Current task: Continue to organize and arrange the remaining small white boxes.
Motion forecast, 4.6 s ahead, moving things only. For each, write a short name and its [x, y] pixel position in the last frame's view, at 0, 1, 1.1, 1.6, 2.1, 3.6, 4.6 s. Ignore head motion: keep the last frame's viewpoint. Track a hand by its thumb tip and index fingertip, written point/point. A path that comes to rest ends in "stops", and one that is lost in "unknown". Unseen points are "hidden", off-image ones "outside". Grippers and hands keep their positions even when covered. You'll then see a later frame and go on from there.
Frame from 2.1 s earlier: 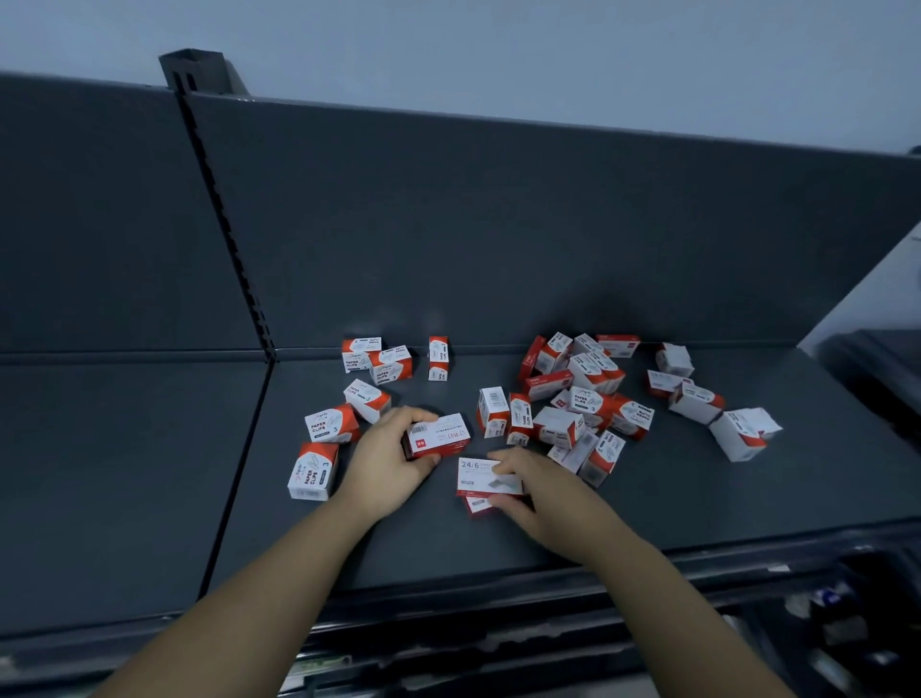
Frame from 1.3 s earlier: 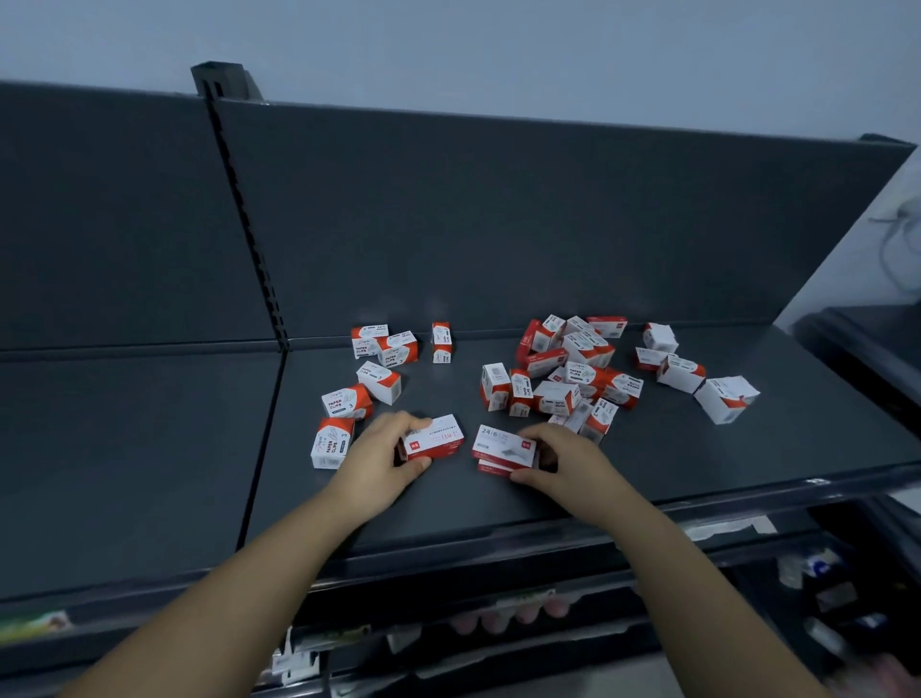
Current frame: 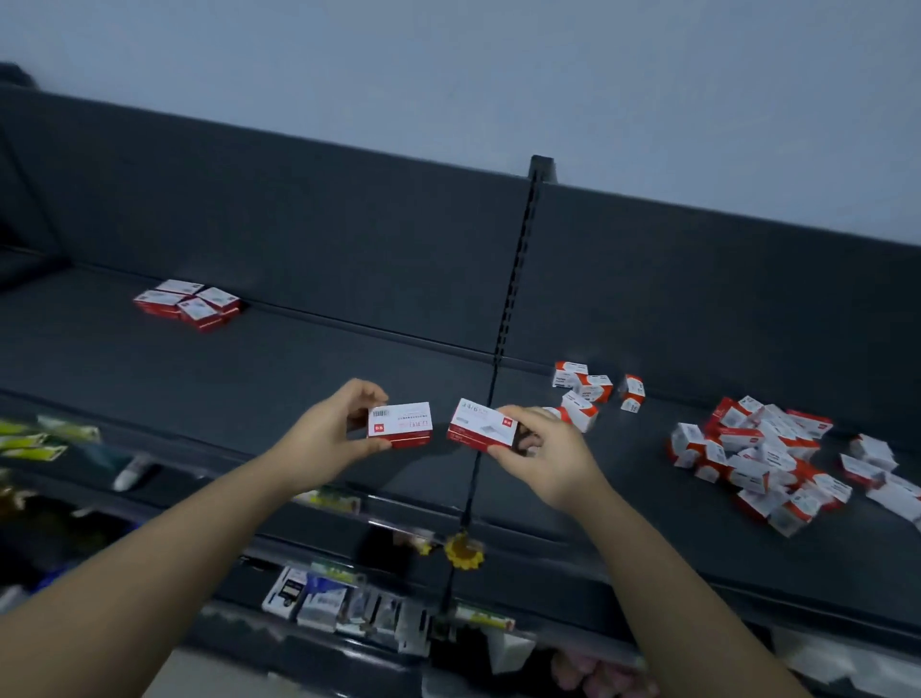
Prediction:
stack of red-white staple boxes: [400, 423] [130, 305] [125, 296] [117, 291] [100, 313] [133, 309] [133, 309]
stack of red-white staple boxes: [482, 426] [222, 318] [217, 309] [188, 311] [158, 333] [178, 327] [178, 327]
left hand: [387, 448]/[383, 407] [133, 329]/[124, 295] [127, 320]/[117, 286] [117, 313]/[119, 287] [99, 332]/[105, 307] [148, 280]/[172, 257] [306, 334]/[330, 304]
right hand: [491, 451]/[487, 418] [227, 331]/[217, 305] [220, 322]/[212, 296] [183, 323]/[192, 297] [145, 344]/[162, 318] [183, 299]/[219, 276] [368, 372]/[403, 338]

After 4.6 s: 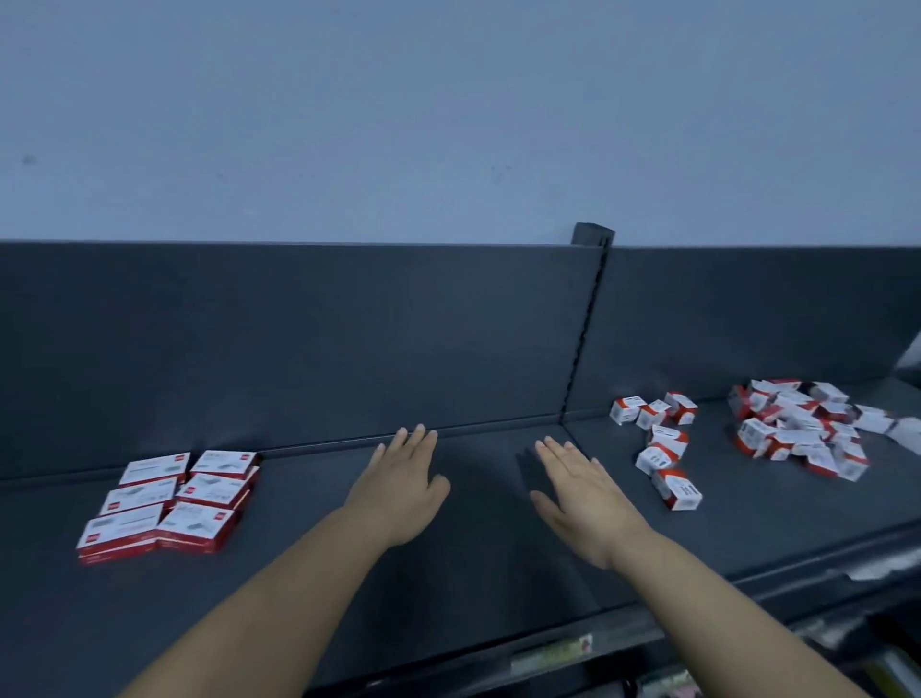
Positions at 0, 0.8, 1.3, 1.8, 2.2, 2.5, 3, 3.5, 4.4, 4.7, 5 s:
stack of red-white staple boxes: hidden hidden hidden hidden hidden hidden hidden [841, 460] [815, 451] stops
orange-white paper clip box: hidden [748, 438] [748, 438] [748, 438] [748, 438] [740, 428] [725, 433] [738, 437] stops
orange-white paper clip box: hidden hidden hidden [816, 438] [816, 438] [810, 443] [844, 445] [872, 447] stops
orange-white paper clip box: hidden hidden hidden [818, 421] [818, 421] [815, 418] [842, 421] [875, 424] [881, 429] stops
orange-white paper clip box: hidden hidden hidden [852, 427] [852, 427] [852, 425] [881, 423] outside stops
pair of orange-white paper clip boxes: hidden hidden hidden [796, 404] [796, 404] [796, 404] [796, 404] [796, 404] [796, 404] [789, 404] [774, 404]
left hand: [437, 470]/[432, 424] [632, 432]/[626, 392] [699, 425]/[691, 391] [787, 434]/[760, 401] [807, 438]/[792, 401] [807, 456]/[798, 420] [784, 462]/[776, 441] [847, 468]/[818, 446] [821, 471]/[796, 432] [817, 467]/[803, 439] [815, 467]/[797, 440]
right hand: [534, 486]/[540, 434] [706, 456]/[713, 415] [768, 450]/[775, 414] [851, 460]/[840, 426] [826, 455]/[814, 417] [814, 451]/[794, 424] [851, 453]/[827, 433] [876, 460]/[856, 437] [828, 453]/[799, 431] [810, 403]/[796, 386] [793, 406]/[779, 387]

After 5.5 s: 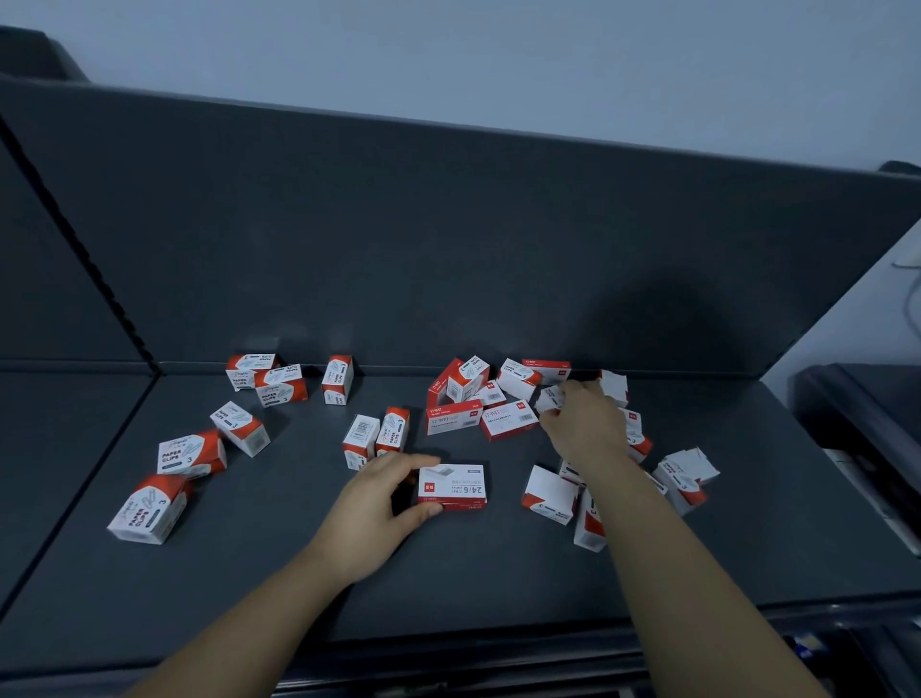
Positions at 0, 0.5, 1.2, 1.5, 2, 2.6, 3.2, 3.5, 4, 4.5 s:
stack of red-white staple boxes: [452, 485] [446, 482] [446, 484] [446, 484] [448, 486] [307, 495] outside outside outside outside
stack of red-white staple boxes: [508, 419] [490, 430] [486, 417] [490, 433] [473, 445] [411, 484] outside outside outside outside
pair of orange-white paper clip boxes: [553, 400] [570, 407] [570, 407] [570, 407] [570, 407] [570, 407] [570, 407] hidden hidden hidden
left hand: [437, 506]/[440, 460] [432, 507]/[434, 464] [433, 507]/[435, 466] [431, 508]/[434, 466] [443, 507]/[441, 469] [304, 526]/[287, 481] outside outside outside outside
right hand: [547, 408]/[564, 387] [502, 434]/[502, 415] [504, 405]/[487, 401] [485, 436]/[479, 406] [482, 465]/[457, 425] [413, 518]/[405, 468] outside outside outside outside

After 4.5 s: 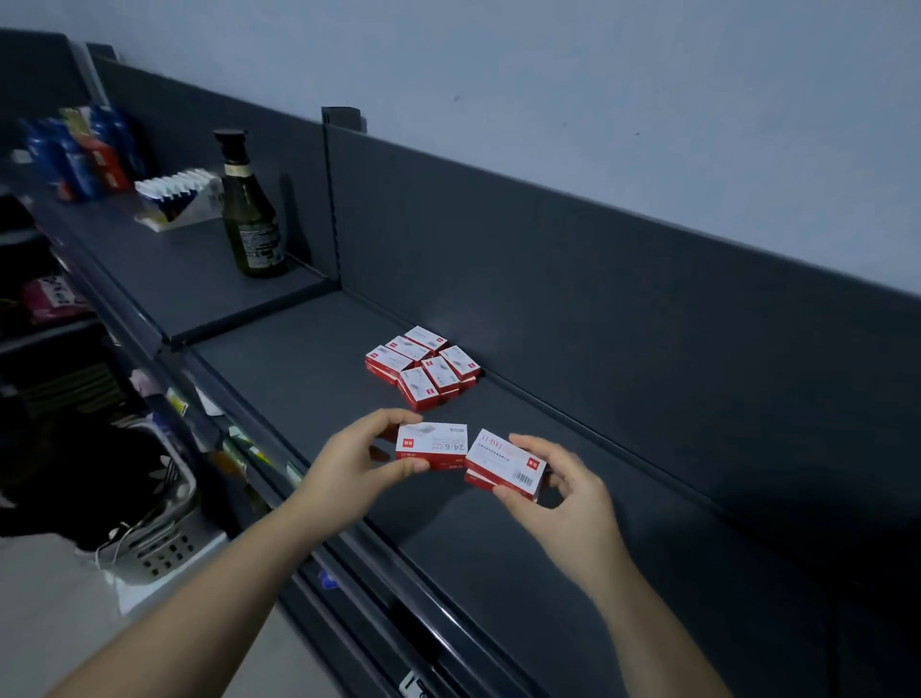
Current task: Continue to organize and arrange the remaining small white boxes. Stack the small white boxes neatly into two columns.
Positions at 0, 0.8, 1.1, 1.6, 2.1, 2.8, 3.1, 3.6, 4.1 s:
stack of red-white staple boxes: [432, 445] [375, 434] [346, 413] [363, 422] [391, 397] stops
stack of red-white staple boxes: [505, 465] [394, 437] [359, 417] [363, 427] [392, 401] [393, 401] [393, 401] [393, 401] hidden
left hand: [423, 464]/[421, 422] [335, 431]/[346, 393] [309, 409]/[320, 378] [322, 410]/[332, 386] [352, 381]/[364, 359] [334, 364]/[371, 332] [380, 385]/[407, 336] [506, 544]/[553, 486] outside
right hand: [498, 498]/[510, 443] [382, 458]/[398, 421] [347, 436]/[364, 401] [347, 436]/[370, 414] [378, 408]/[400, 392] [390, 414]/[432, 400] [431, 453]/[483, 431] [628, 677]/[706, 635] outside

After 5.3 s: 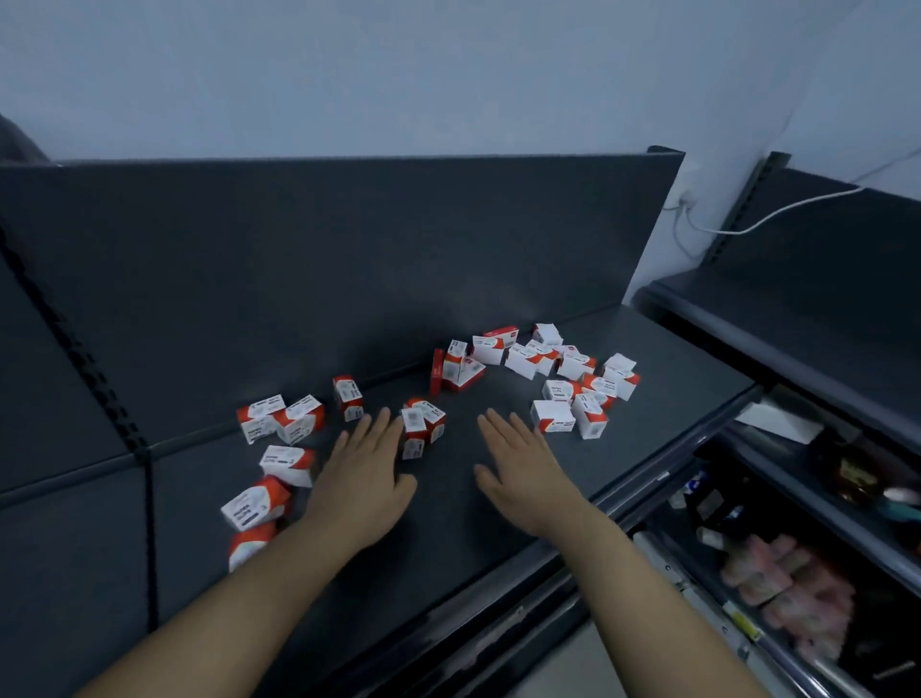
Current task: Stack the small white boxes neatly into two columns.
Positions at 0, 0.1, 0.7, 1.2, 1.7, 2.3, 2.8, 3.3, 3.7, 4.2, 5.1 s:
stack of red-white staple boxes: hidden hidden hidden [447, 353] [470, 382] [466, 434] stops
stack of red-white staple boxes: [501, 335] [501, 335] [501, 335] [501, 335] [501, 335] [501, 335] [501, 335] [501, 335] [500, 336] [501, 313] [508, 400]
orange-white paper clip box: [455, 358] [455, 358] [455, 358] [482, 359] [496, 362] [512, 366] stops
left hand: [408, 463]/[398, 401] [425, 439]/[401, 384] [453, 399]/[429, 348] [456, 378]/[442, 347] [450, 379]/[456, 367] [451, 436]/[442, 412] [463, 455]/[451, 418] [461, 457]/[456, 426] stops
right hand: [478, 459]/[482, 407] [491, 445]/[492, 395] [484, 381]/[455, 346] [502, 367]/[483, 343] [493, 377]/[456, 359] [493, 419]/[472, 391] [472, 436]/[448, 414] [487, 391]/[470, 376] [515, 341]/[503, 326] [515, 310]/[504, 304] [568, 343]/[557, 341]

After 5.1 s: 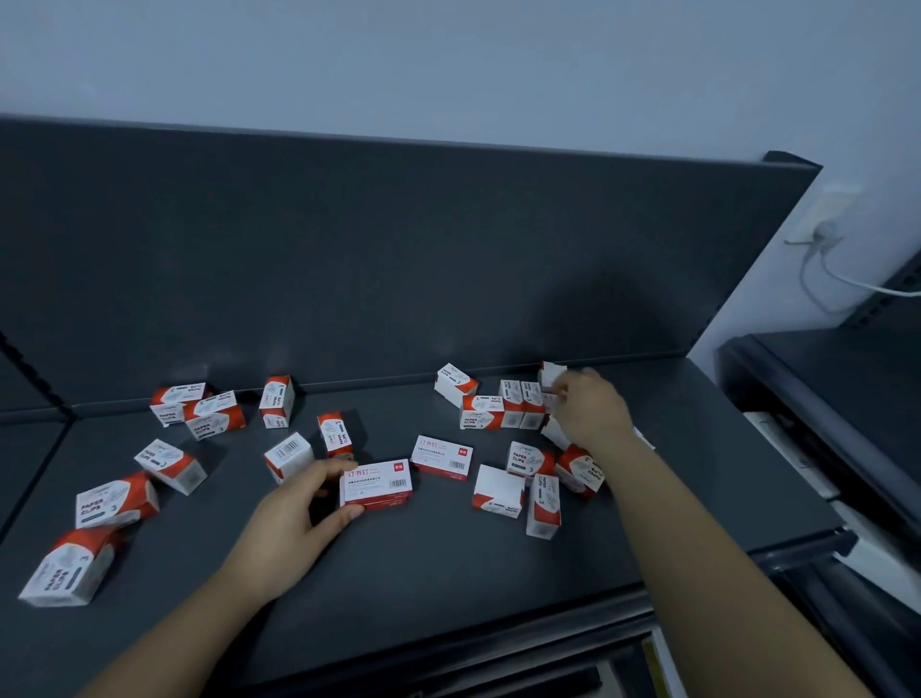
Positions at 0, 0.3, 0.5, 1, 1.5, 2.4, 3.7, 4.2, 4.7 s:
stack of red-white staple boxes: [376, 484] [375, 484] [376, 483] [376, 482] [374, 484] outside hidden hidden outside
stack of red-white staple boxes: [442, 458] [442, 458] [442, 458] [436, 451] [439, 453] outside outside outside outside
left hand: [356, 512]/[361, 472] [356, 513]/[361, 474] [357, 512]/[359, 471] [359, 510]/[361, 471] [357, 513]/[360, 475] outside unknown
right hand: [566, 398]/[556, 392] [579, 420]/[564, 395] [577, 416]/[566, 397] [437, 459]/[437, 425] [446, 471]/[440, 427] [15, 634]/outside outside outside outside

